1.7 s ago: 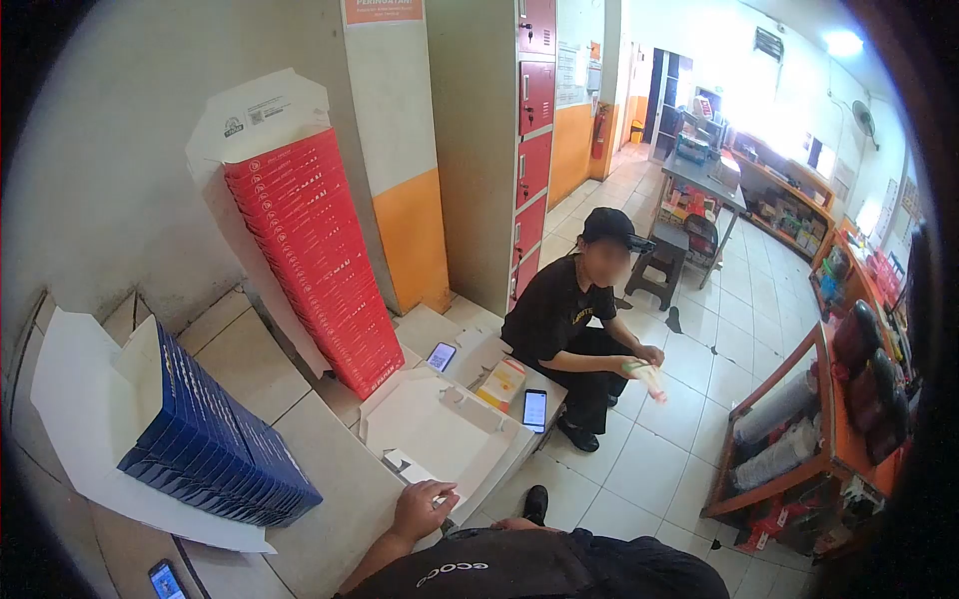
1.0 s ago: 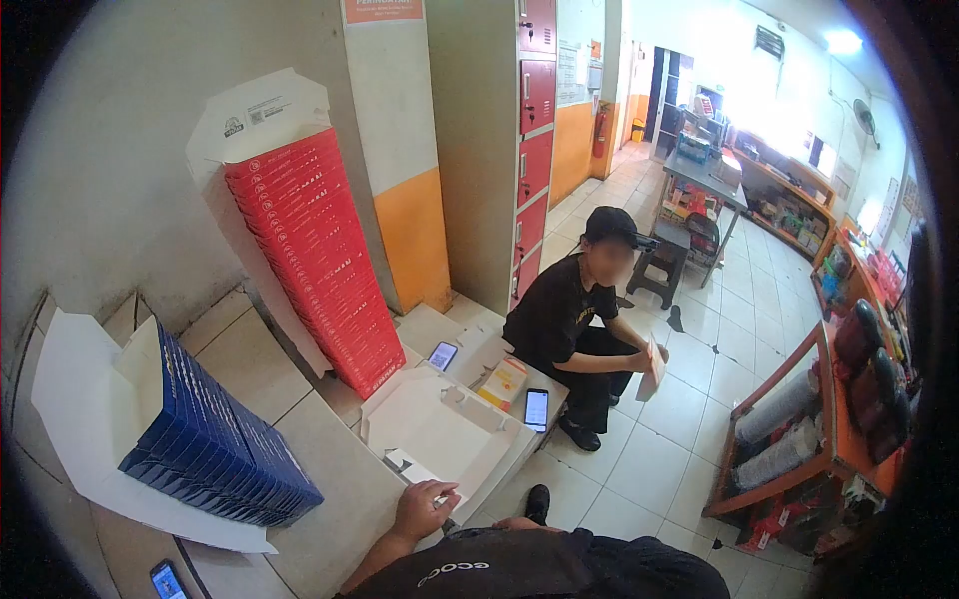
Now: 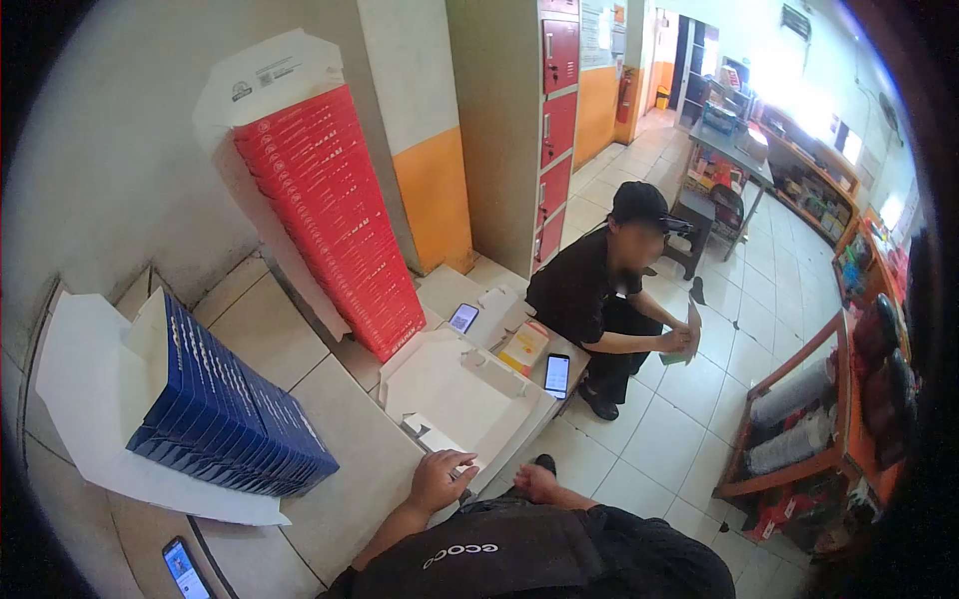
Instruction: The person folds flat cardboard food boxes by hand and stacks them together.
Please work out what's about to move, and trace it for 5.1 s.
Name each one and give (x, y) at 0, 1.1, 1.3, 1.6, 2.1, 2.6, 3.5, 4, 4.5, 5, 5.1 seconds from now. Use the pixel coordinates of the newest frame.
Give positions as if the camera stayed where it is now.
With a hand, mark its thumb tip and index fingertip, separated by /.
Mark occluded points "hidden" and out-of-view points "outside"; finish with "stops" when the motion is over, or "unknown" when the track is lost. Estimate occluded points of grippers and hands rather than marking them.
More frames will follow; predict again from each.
stack of folded blue food boxes: (210, 412) (210, 412) (210, 412) (202, 409) (199, 415) (201, 425) outside outside outside (265, 571) (266, 514)
pile of flat cardboard box blanks: (457, 401) (443, 373) (443, 369) (446, 368) (441, 360) (453, 364) (437, 352) (270, 405) (311, 395) stops
left hand: (476, 470)/(473, 458) (396, 468)/(376, 464) (314, 505)/(284, 521) (282, 510)/(258, 525) (267, 507)/(252, 515) (270, 509)/(254, 518) outside outside outside (324, 567)/(326, 560) (321, 533)/(323, 526)

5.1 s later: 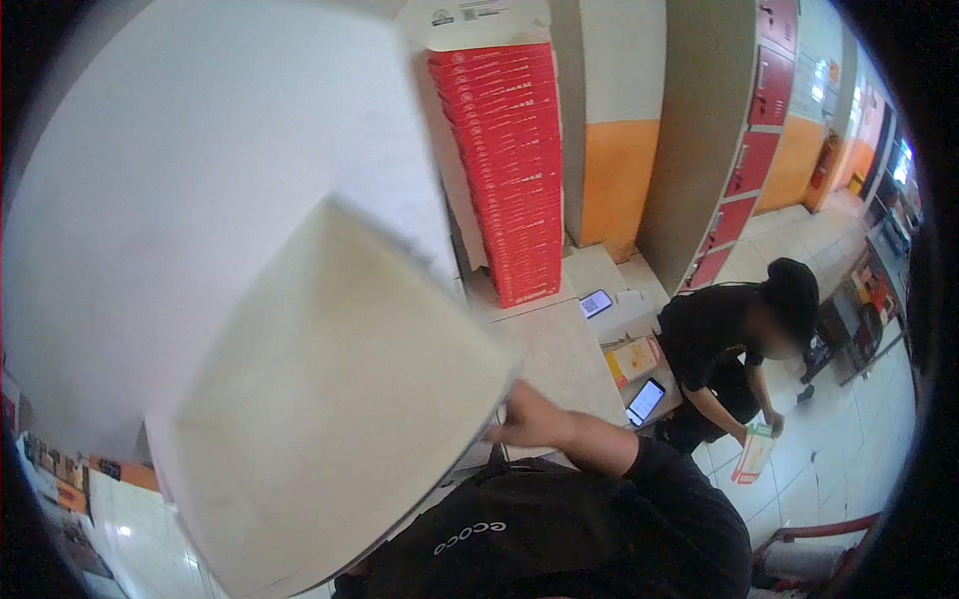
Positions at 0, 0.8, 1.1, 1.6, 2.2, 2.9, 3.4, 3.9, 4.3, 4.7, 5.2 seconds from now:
stack of folded blue food boxes: (322, 389) (617, 330) (595, 345) (583, 361) (576, 333) (575, 322) stops
blue and orange cardboard food box: hidden hidden hidden hidden hidden (388, 319) (391, 314) (393, 316) (385, 292) (385, 331) (392, 344)
left hand: (360, 426)/(366, 422) (529, 348)/(527, 345) (528, 361)/(525, 367) (515, 352)/(521, 342) (503, 359)/(487, 329) (401, 389)/(407, 370) (391, 348)/(387, 339) (407, 370)/(403, 352) (414, 372)/(413, 345) (400, 356)/(401, 341) (457, 371)/(458, 356)
right hand: (466, 440)/(462, 357) (621, 393)/(634, 370) (617, 399)/(634, 373) (650, 352)/(648, 351) (633, 304)/(641, 307) (534, 344)/(538, 331) (446, 394)/(442, 403) (432, 405)/(432, 410) (439, 379)/(453, 340) (459, 389)/(445, 358) (478, 377)/(467, 358)

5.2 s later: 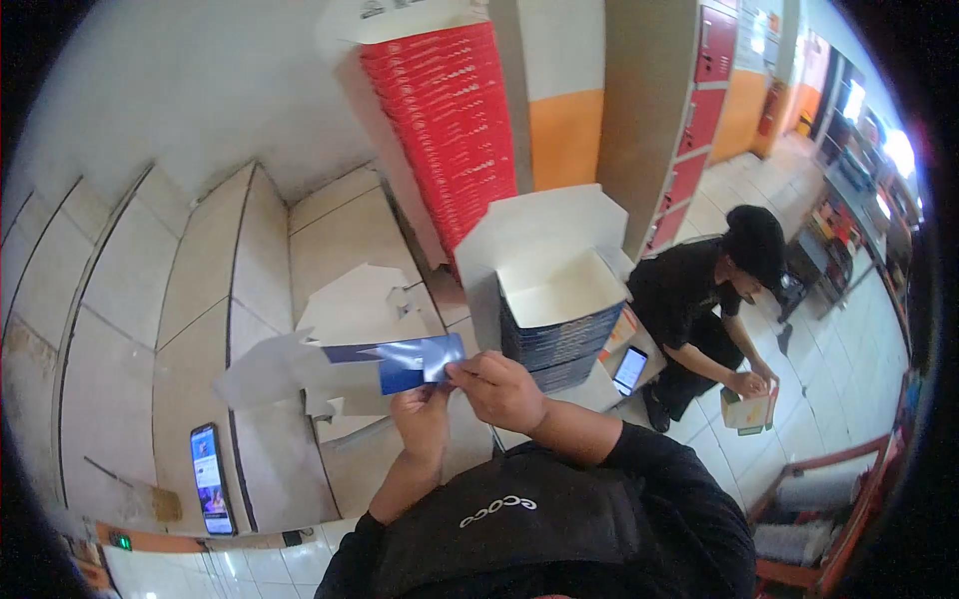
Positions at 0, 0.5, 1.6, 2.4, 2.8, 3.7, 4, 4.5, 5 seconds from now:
blue and orange cardboard food box: (367, 368) (355, 369) (447, 437) (320, 386) (355, 356) (433, 403) (449, 422) (437, 400) (726, 237)
left hand: (441, 382)/(439, 368) (442, 383)/(432, 364) (466, 474)/(485, 452) (373, 419)/(351, 395) (391, 389)/(383, 376) (456, 435)/(456, 419) (467, 463)/(464, 456) (445, 448)/(449, 435) (528, 328)/(534, 312)
right hand: (466, 387)/(451, 370) (459, 392)/(444, 376) (490, 444)/(473, 444) (413, 414)/(403, 363) (445, 389)/(442, 384) (445, 412)/(414, 386) (456, 438)/(450, 428) (476, 447)/(472, 428) (783, 328)/(774, 275)

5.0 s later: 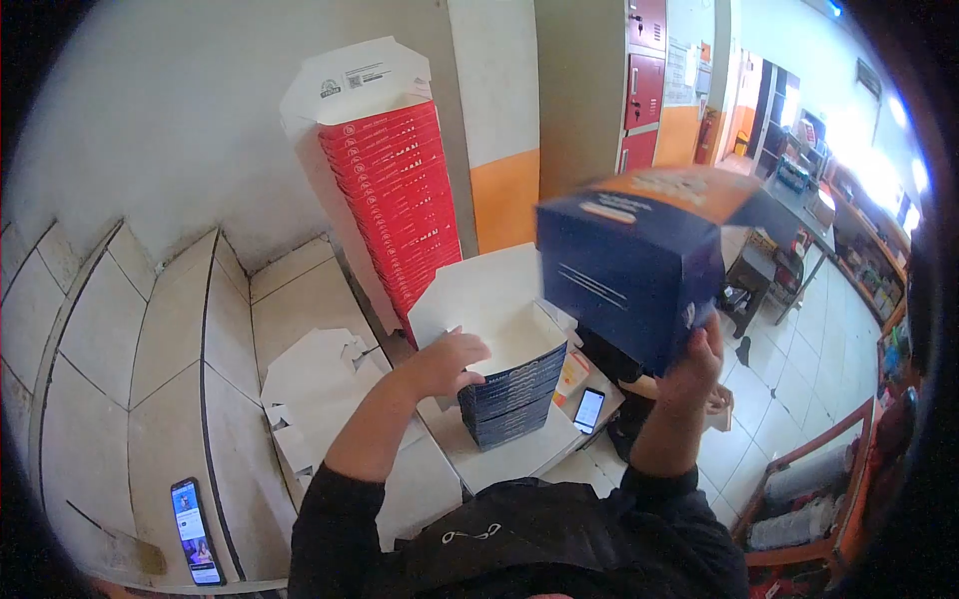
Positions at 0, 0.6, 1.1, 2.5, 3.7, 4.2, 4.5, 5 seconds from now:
stack of folded blue food boxes: (506, 364) (500, 368) (489, 368) (498, 400) (493, 385) (500, 366) stops
blue and orange cardboard food box: (637, 270) (649, 313) (592, 315) (507, 343) (497, 356) stops
blue and orange cardboard food box: hidden hidden hidden (337, 398) (337, 398) (328, 392) (326, 386) (308, 416)
left hand: (478, 376)/(483, 361) (497, 430)/(495, 427) (497, 415)/(489, 410) (481, 422)/(489, 411) (468, 437)/(469, 426) (365, 454)/(354, 429) (317, 409)/(319, 400) (339, 455)/(327, 427)
right hand: (700, 333)/(686, 291) (636, 373)/(644, 364) (581, 377)/(598, 365) (505, 407)/(506, 404) (526, 317)/(519, 293) (497, 373)/(487, 358) (481, 415)/(466, 400) (396, 461)/(352, 425)

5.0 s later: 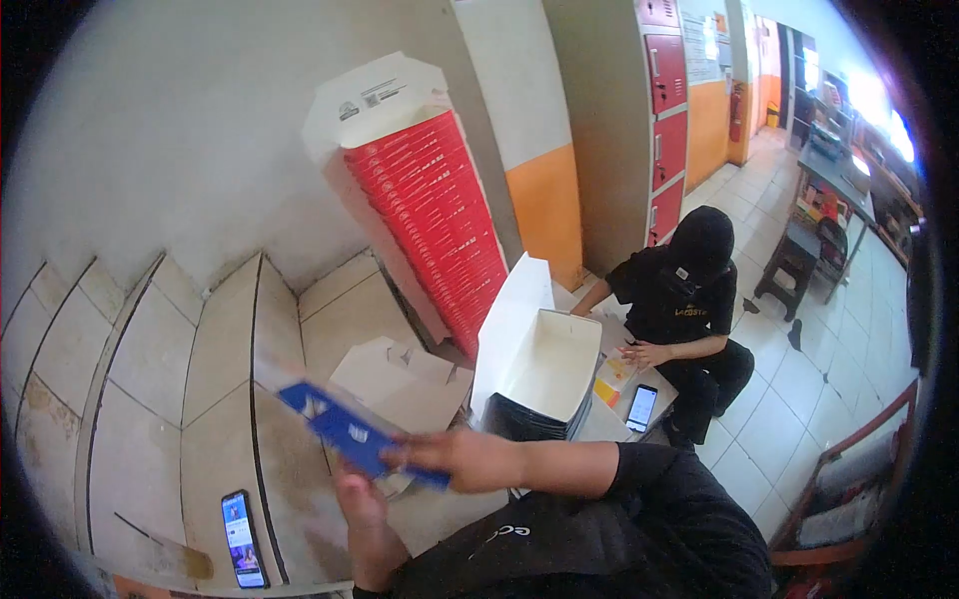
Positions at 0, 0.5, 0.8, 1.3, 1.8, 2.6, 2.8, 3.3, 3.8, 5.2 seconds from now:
blue and orange cardboard food box: (348, 431) (375, 437) (361, 443) (396, 438) (402, 490) (298, 426) (308, 428) (335, 435) (358, 454) (363, 416)
left hand: (380, 467)/(369, 440) (388, 443)/(370, 426) (397, 436)/(383, 424) (423, 507)/(423, 489) (442, 545)/(448, 512) (390, 488)/(375, 464) (382, 477)/(369, 458) (335, 455)/(329, 450) (384, 451)/(369, 439) (391, 483)/(392, 481)
right hand: (436, 471)/(391, 439) (450, 460)/(437, 445) (430, 457)/(421, 442) (403, 440)/(384, 414) (430, 506)/(422, 503) (384, 497)/(366, 416) (402, 464)/(380, 414) (428, 422)/(427, 416) (416, 470)/(407, 453) (397, 498)/(394, 493)

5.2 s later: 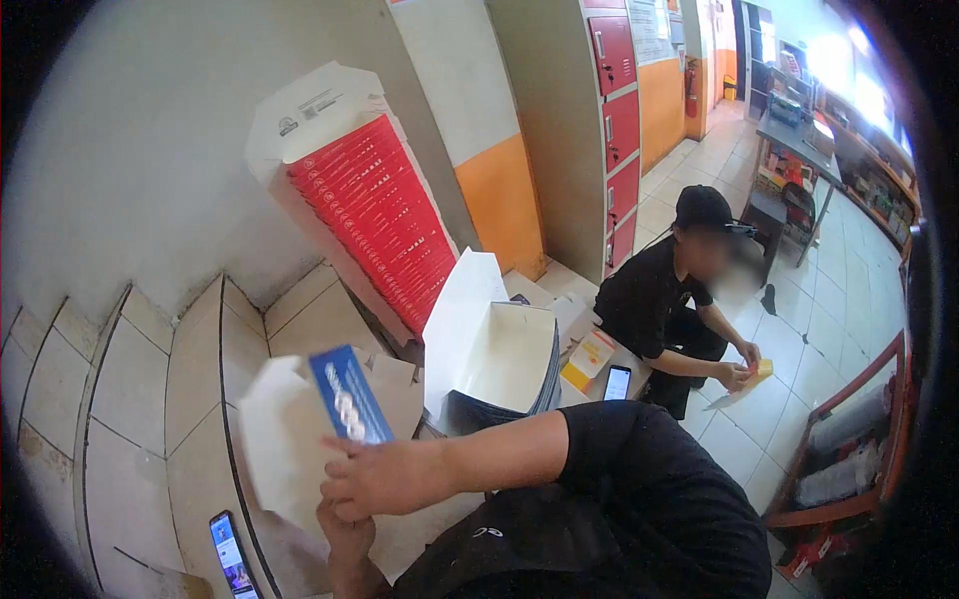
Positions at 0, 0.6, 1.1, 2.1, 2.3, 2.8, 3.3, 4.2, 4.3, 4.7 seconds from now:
stack of folded blue food boxes: (502, 359) (513, 407) (515, 420) (508, 360) (511, 357) (501, 369) (508, 370) (489, 374) stops
blue and orange cardboard food box: (503, 353) (500, 382) hidden hidden hidden hidden hidden hidden hidden hidden
blue and orange cardboard food box: (318, 427) (473, 309) (492, 341) (497, 336) (501, 338) (495, 349) (503, 352) (489, 353) stops
left hand: (357, 490)/(358, 489) (495, 416)/(500, 403) (492, 428)/(501, 416) (491, 426)/(496, 413) (491, 424)/(494, 414) (492, 421)/(492, 413) (499, 423)/(499, 418) (404, 440)/(368, 418) (410, 456)/(382, 433) (388, 448)/(381, 431)
right hand: (361, 504)/(358, 500) (493, 355)/(513, 336) (501, 403)/(511, 397) (520, 407)/(518, 401) (515, 408)/(515, 402) (509, 310)/(488, 289) (513, 317)/(494, 293) (546, 296)/(542, 281) (546, 306)/(541, 292) (521, 361)/(512, 354)

